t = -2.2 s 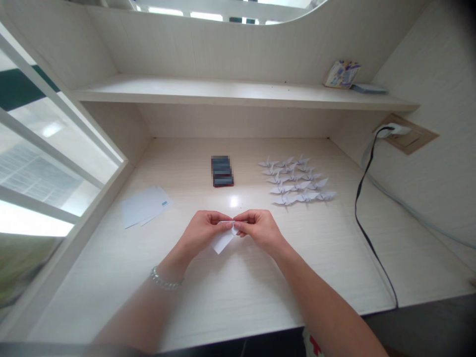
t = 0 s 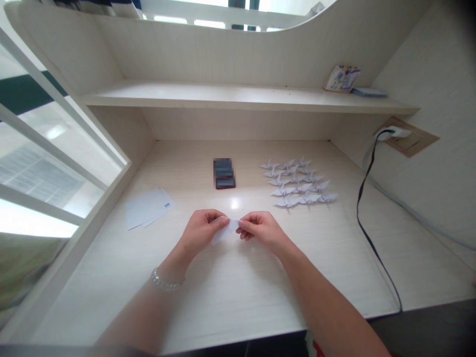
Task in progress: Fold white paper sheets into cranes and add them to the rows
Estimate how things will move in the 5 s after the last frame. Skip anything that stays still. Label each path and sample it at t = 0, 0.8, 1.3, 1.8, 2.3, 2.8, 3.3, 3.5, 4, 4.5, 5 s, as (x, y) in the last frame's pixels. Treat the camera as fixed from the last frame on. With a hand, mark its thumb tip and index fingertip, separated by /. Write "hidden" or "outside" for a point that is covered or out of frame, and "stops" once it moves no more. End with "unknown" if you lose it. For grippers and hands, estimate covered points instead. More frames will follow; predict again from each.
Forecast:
folded white origami paper: (227, 231) (228, 231) (226, 232) (226, 233) (224, 233) (226, 234) (228, 238) (228, 238) (230, 235) (233, 239) (215, 226)
left hand: (231, 219)/(229, 226) (232, 220)/(232, 225) (235, 226)/(232, 226) (233, 227)/(230, 227) (232, 226)/(228, 227) (233, 228)/(230, 229) (237, 232)/(234, 232) (238, 233)/(235, 235) (233, 221)/(234, 226) (235, 228)/(236, 233) (218, 214)/(216, 218)
right hand: (240, 222)/(239, 230) (238, 224)/(235, 227) (237, 224)/(236, 226) (241, 222)/(240, 230) (243, 216)/(241, 229) (239, 224)/(240, 230) (239, 227)/(237, 231) (238, 227)/(236, 232) (238, 224)/(237, 229) (241, 232)/(241, 235) (251, 224)/(249, 226)

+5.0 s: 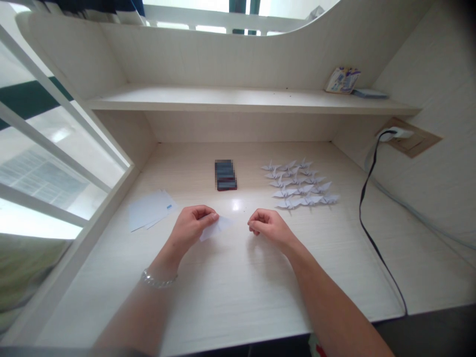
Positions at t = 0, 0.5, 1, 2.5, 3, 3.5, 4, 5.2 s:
folded white origami paper: (216, 228) (225, 231) (230, 239) (237, 242) (228, 233) (231, 232) (232, 232) (237, 230)
left hand: (219, 215)/(218, 219) (226, 221)/(225, 225) (234, 227)/(235, 231) (238, 230)/(239, 236) (228, 223)/(228, 227) (232, 220)/(233, 219) (232, 220)/(232, 220) (234, 227)/(238, 222)
right hand: (252, 225)/(251, 227) (250, 233)/(248, 235) (242, 226)/(241, 231) (246, 232)/(244, 235) (249, 223)/(245, 222) (244, 224)/(243, 222) (241, 233)/(238, 222) (243, 223)/(241, 222)

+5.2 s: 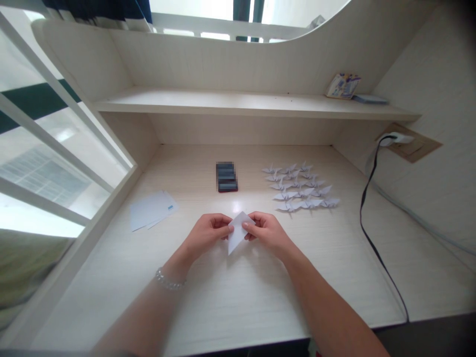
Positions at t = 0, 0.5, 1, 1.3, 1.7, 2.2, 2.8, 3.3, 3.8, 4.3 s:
folded white origami paper: (238, 231) (233, 235) (233, 237) (234, 237) (233, 236) (231, 236) (231, 236) (233, 224) stops

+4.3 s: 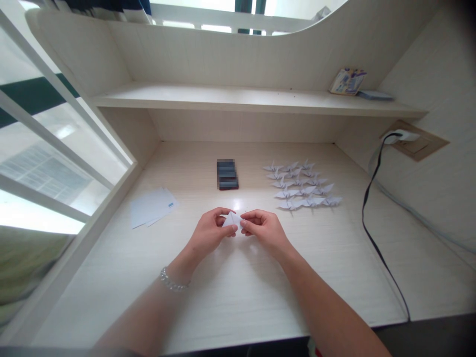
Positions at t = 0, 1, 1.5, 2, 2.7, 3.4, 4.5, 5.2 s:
right hand: (242, 223)/(240, 219) (245, 220)/(241, 220) (253, 213)/(248, 214) (244, 221)/(243, 232) (253, 212)/(248, 221) (242, 221)/(240, 229) (242, 223)/(240, 232) (242, 223)/(243, 234)

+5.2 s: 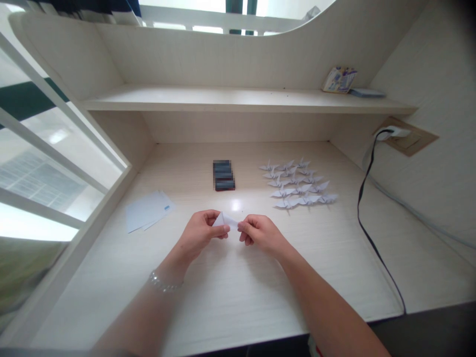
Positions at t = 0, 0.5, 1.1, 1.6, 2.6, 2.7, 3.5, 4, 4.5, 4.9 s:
folded white origami paper: (225, 222) (225, 221) (225, 221) (229, 224) (237, 235) (238, 235) (236, 231) (235, 234) (229, 229) (227, 222)
left hand: (231, 228)/(230, 223) (231, 226)/(228, 222) (231, 226)/(228, 222) (235, 232)/(232, 221) (240, 243)/(240, 227) (239, 244)/(240, 226) (238, 240)/(238, 222) (237, 225)/(236, 226) (229, 216)/(229, 222) (223, 212)/(223, 216)
right hand: (238, 224)/(240, 235) (240, 224)/(242, 234) (247, 214)/(244, 226) (238, 224)/(239, 230) (239, 224)/(239, 230) (239, 223)/(239, 230) (241, 224)/(240, 229) (240, 225)/(242, 232) (239, 225)/(242, 231) (242, 221)/(243, 227)

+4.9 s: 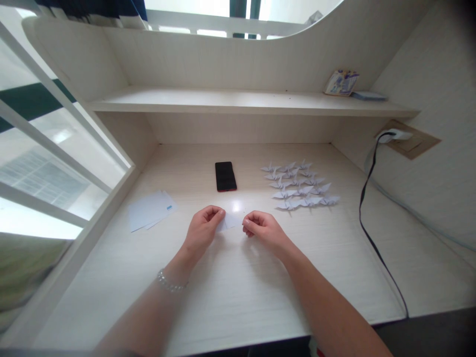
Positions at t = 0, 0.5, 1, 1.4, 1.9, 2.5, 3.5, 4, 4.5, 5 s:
folded white origami paper: (229, 222) (231, 225) (236, 231) (227, 224) (229, 221) (241, 238) (236, 235) (232, 222) (244, 238) (243, 242)
left hand: (226, 212)/(225, 216) (228, 214)/(229, 218) (237, 220)/(236, 224) (226, 213)/(226, 218) (225, 212)/(226, 216) (239, 225)/(239, 229) (235, 220)/(234, 224) (229, 214)/(230, 217) (232, 232)/(235, 236) (234, 233)/(237, 237)

